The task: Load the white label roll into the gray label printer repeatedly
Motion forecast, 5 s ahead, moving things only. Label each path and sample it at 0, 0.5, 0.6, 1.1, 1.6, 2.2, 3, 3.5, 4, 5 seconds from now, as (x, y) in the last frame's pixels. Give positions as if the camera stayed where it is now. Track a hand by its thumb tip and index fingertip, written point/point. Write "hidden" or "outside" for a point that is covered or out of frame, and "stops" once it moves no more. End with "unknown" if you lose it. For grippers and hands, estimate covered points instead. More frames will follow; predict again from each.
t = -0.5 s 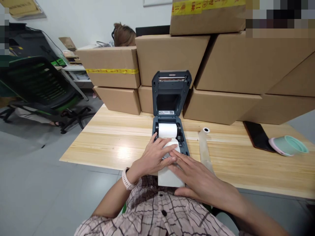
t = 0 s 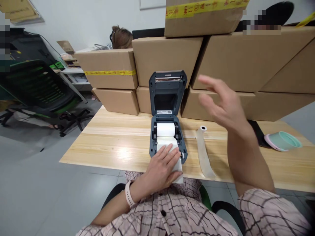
gray label printer: (166, 120) (167, 129) (168, 133) (168, 136) (168, 136) (167, 137) (167, 138) (169, 131) (168, 121) (168, 122)
white label roll: (166, 130) (166, 130) (166, 130) (166, 130) (166, 130) (166, 130) (166, 130) (166, 130) (166, 130) (195, 112)
left hand: (182, 173)/(181, 153) (143, 155)/(148, 146) (139, 141)/(134, 125) (160, 143)/(147, 127) (153, 152)/(144, 139) (157, 162)/(155, 178) (154, 153)/(148, 138) (145, 124)/(148, 114) (160, 133)/(152, 114) (155, 137)/(154, 114)
right hand: (200, 94)/(196, 79) (200, 100)/(181, 105) (183, 132)/(176, 134) (178, 145)/(186, 127) (178, 146)/(188, 127) (167, 153)/(166, 143) (184, 154)/(186, 136) (185, 130)/(191, 106) (170, 99)/(179, 75) (193, 117)/(191, 96)

